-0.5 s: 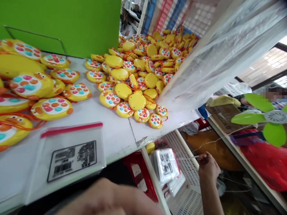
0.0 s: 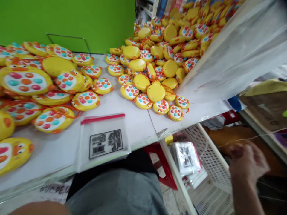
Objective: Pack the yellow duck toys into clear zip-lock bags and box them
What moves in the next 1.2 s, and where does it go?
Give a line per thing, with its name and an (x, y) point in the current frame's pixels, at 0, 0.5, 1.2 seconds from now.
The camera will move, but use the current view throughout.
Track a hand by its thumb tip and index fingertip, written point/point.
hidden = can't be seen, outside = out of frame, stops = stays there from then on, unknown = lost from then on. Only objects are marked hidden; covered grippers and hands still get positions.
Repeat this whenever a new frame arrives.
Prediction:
right hand: (244, 147)/(246, 145) (190, 156)/(191, 158) (193, 150)/(190, 152)

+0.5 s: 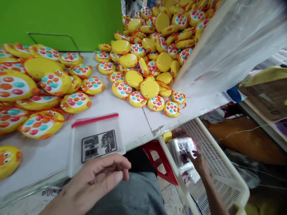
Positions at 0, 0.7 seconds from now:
left hand: (125, 171)/(130, 170) (117, 160)/(122, 158)
right hand: (189, 151)/(191, 152) (192, 144)/(189, 146)

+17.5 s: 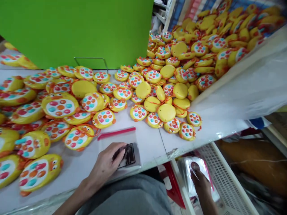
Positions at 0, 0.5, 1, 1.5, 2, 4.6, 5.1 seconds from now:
yellow duck toy with colored buttons: (139, 112) (139, 112) (139, 112) (134, 117) (120, 138) (133, 116) (133, 116)
clear packet with dark red round snack: hidden (200, 160) hidden hidden hidden hidden (190, 162)
left hand: (125, 151)/(127, 146) (120, 155)/(124, 151) (116, 154)/(122, 150) (108, 148)/(113, 144) (112, 133)/(116, 129) (118, 145)/(121, 139) (150, 146)/(152, 151)

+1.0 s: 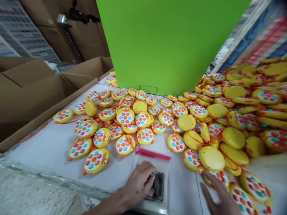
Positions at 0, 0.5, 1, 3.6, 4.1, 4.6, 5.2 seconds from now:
yellow duck toy with colored buttons: (176, 143) (174, 143) (159, 160) (172, 141) stops
clear packet with dark red round snack: hidden hidden hidden hidden outside (169, 174) (164, 178)
left hand: (153, 175)/(158, 174) (150, 166)/(153, 163) (157, 153)/(157, 148) (157, 166)/(160, 162) (196, 192)/(194, 198) (170, 156)/(168, 159) (169, 168)/(172, 174)
right hand: (194, 175)/(194, 165) (177, 148)/(176, 148) (159, 159)/(156, 153) outside outside (174, 186)/(169, 184) (172, 178)/(170, 178)

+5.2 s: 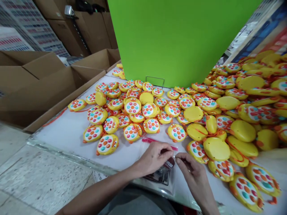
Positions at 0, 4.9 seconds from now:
clear packet with dark red round snack: (169, 161) (209, 185)
left hand: (174, 152)/(177, 158) (214, 163)/(208, 168)
right hand: (177, 161)/(175, 162) outside/(246, 201)

